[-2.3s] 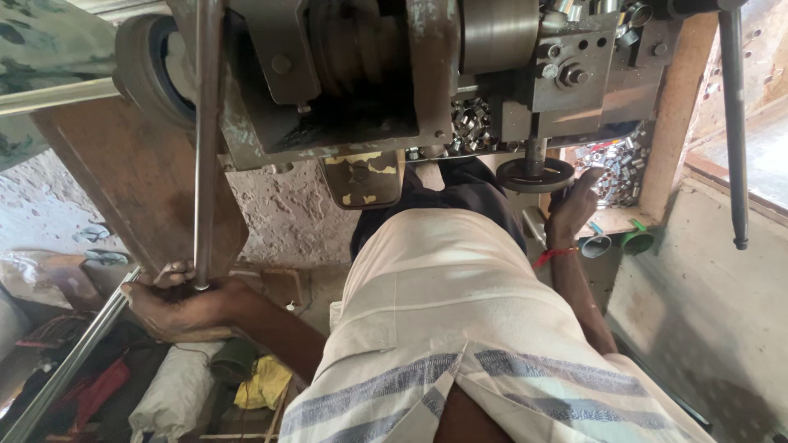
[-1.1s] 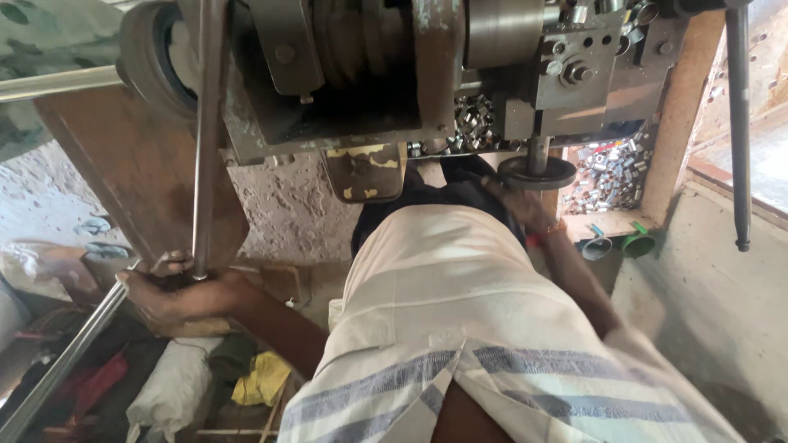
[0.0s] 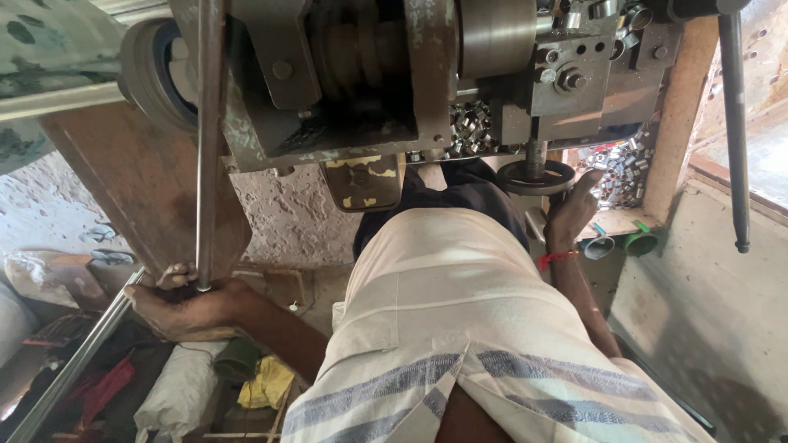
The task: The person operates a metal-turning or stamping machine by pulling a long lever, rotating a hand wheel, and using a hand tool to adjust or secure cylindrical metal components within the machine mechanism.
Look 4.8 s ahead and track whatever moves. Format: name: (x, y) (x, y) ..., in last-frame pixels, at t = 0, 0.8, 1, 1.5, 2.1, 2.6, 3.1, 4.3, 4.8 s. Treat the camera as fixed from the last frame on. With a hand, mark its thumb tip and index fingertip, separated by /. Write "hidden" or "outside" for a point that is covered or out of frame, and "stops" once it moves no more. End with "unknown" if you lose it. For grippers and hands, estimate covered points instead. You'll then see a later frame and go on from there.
left hand: (129, 296)/(152, 277) (156, 283)/(127, 288) (143, 295)/(156, 271) (123, 302)/(135, 273) (125, 300)/(142, 280) (130, 298)/(146, 277) (128, 298)/(142, 275) (143, 292)/(132, 279) (134, 302)/(141, 273)
right hand: (601, 177)/(559, 198) (505, 199)/(497, 201) (521, 183)/(514, 178) (527, 180)/(526, 170) (595, 181)/(555, 203) (549, 186)/(545, 183) (518, 210)/(510, 210) (592, 179)/(550, 175) (597, 176)/(563, 202)

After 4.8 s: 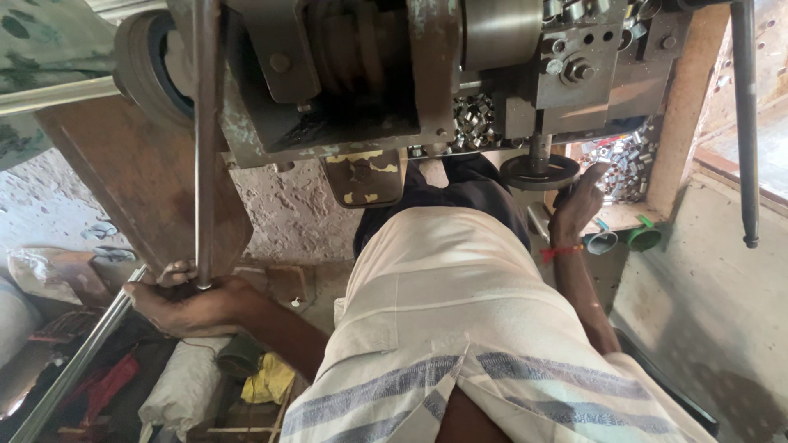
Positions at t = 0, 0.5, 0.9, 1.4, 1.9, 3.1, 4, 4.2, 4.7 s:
left hand: (135, 301)/(142, 272) (138, 295)/(135, 268) (168, 300)/(151, 280) (129, 294)/(154, 277) (131, 299)/(146, 273) (156, 298)/(152, 273) (131, 296)/(151, 272) (130, 294)/(147, 274) (135, 297)/(143, 267)
right hand: (603, 170)/(568, 196) (551, 191)/(543, 193) (519, 176)/(515, 168) (502, 186)/(501, 183) (605, 173)/(561, 181) (529, 184)/(518, 176) (589, 175)/(552, 169) (605, 171)/(559, 186) (512, 182)/(514, 178)

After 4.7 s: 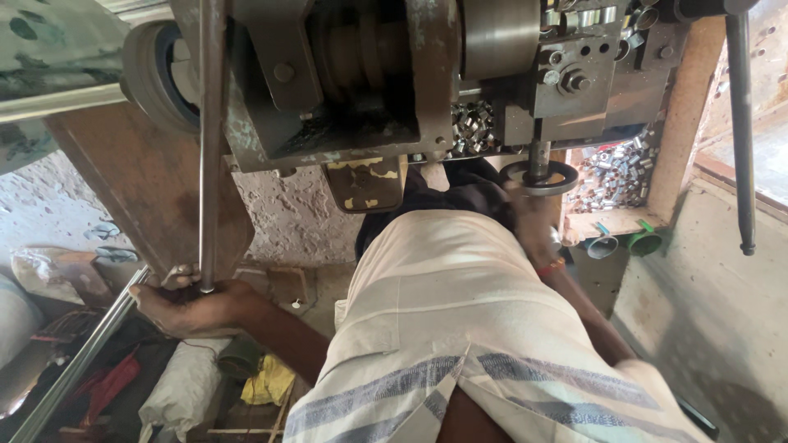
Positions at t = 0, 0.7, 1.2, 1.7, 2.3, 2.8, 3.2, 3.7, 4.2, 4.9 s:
left hand: (139, 302)/(147, 271) (147, 302)/(166, 280) (131, 304)/(145, 276) (135, 304)/(142, 275) (132, 307)/(151, 278) (144, 302)/(153, 276) (139, 315)/(133, 281) (176, 304)/(171, 298) (129, 304)/(147, 278) (143, 310)/(132, 283)
right hand: (512, 187)/(514, 182) (525, 188)/(515, 177) (508, 185)/(507, 177) (587, 176)/(568, 172) (509, 184)/(505, 175) (505, 184)/(504, 178) (514, 200)/(504, 196) (527, 184)/(518, 176) (494, 192)/(493, 186) (576, 176)/(546, 176)

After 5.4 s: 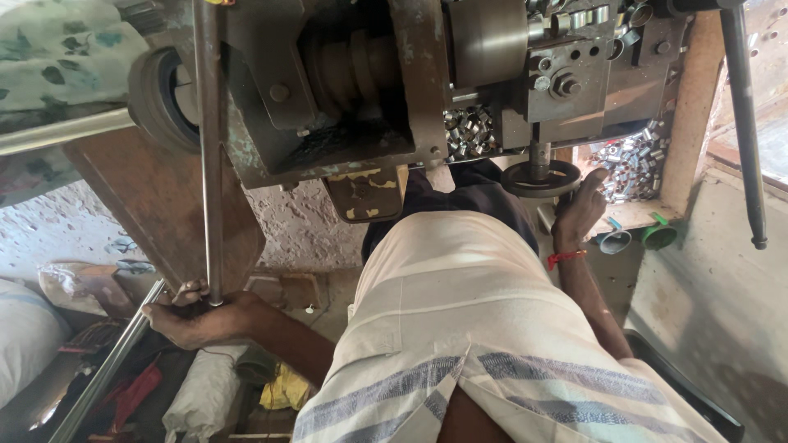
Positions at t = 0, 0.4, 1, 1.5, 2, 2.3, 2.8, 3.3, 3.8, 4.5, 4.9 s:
left hand: (154, 321)/(167, 294) (157, 326)/(164, 302) (180, 316)/(166, 300) (168, 313)/(184, 293) (142, 316)/(166, 300) (142, 318)/(172, 300) (150, 316)/(175, 297) (147, 315)/(171, 302) (157, 309)/(158, 285) (176, 293)/(141, 306) (134, 318)/(157, 302)
right hand: (581, 182)/(590, 179) (545, 189)/(534, 203) (521, 183)/(519, 176) (499, 180)/(503, 181) (534, 203)/(517, 207) (502, 190)/(508, 182) (610, 174)/(565, 191) (616, 160)/(575, 192) (556, 182)/(545, 187) (500, 184)/(493, 179) (515, 192)/(507, 175)

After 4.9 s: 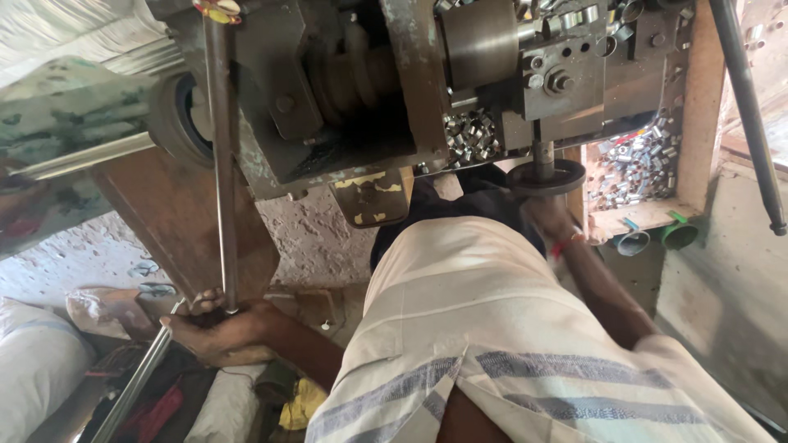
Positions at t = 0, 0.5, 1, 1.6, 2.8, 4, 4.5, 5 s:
long steel lever: (223, 165) (231, 163) (229, 165) (227, 164) (293, 213) (296, 205) (343, 252) (343, 252)
short shiny metal tube piece: hidden hidden hidden hidden hidden (609, 165) (569, 190) (543, 198)
left hand: (161, 325)/(182, 309) (171, 319)/(194, 305) (173, 324)/(195, 310) (172, 317)/(190, 302) (309, 275)/(320, 259) (321, 281)/(306, 269) (559, 262)/(533, 235) (541, 224)/(545, 212)
right hand: (526, 199)/(517, 182) (614, 172)/(569, 193) (593, 168)/(602, 166) (538, 213)/(528, 210) (564, 36)/(550, 30) (628, 166)/(608, 167) (593, 200)/(569, 197) (559, 200)/(541, 195)

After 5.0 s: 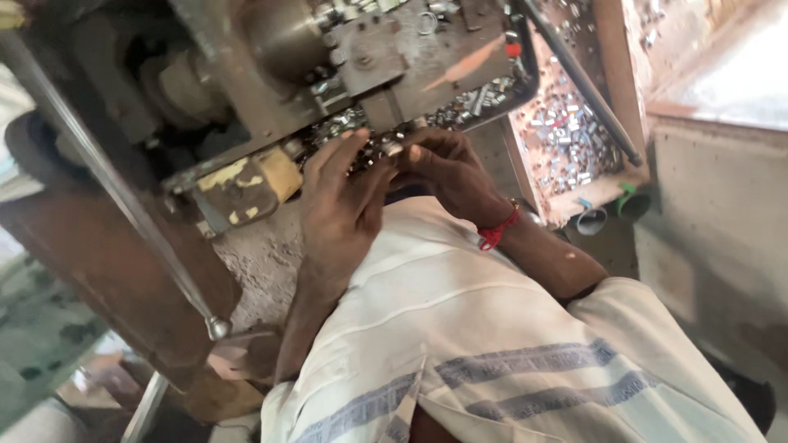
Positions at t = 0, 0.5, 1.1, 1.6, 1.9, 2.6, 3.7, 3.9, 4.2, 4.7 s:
short shiny metal tube piece: (393, 149) (350, 172) (368, 174) (371, 170) (382, 179) (386, 175) (404, 169) (412, 179) (430, 191) hidden
orange-handled hand tool: (513, 50) (513, 50) (549, 87) (580, 120) (538, 147) (463, 152) (473, 146) (478, 152) (490, 164) (552, 136)
left hand: (389, 173)/(383, 157) (350, 189)/(344, 177) (354, 187)/(368, 185) (354, 186)/(367, 170) (387, 195)/(369, 198) (397, 194)/(379, 159) (411, 194)/(396, 145) (427, 200)/(416, 159) (442, 208)/(433, 172) (398, 173)/(394, 159)
right hand: (418, 152)/(402, 150) (530, 97)/(532, 106) (563, 68)/(579, 61) (557, 138)/(564, 134) (517, 159)/(531, 139) (454, 180)/(474, 135) (460, 168)/(484, 132) (470, 165)/(489, 141) (493, 167)/(504, 150) (557, 132)/(574, 134)

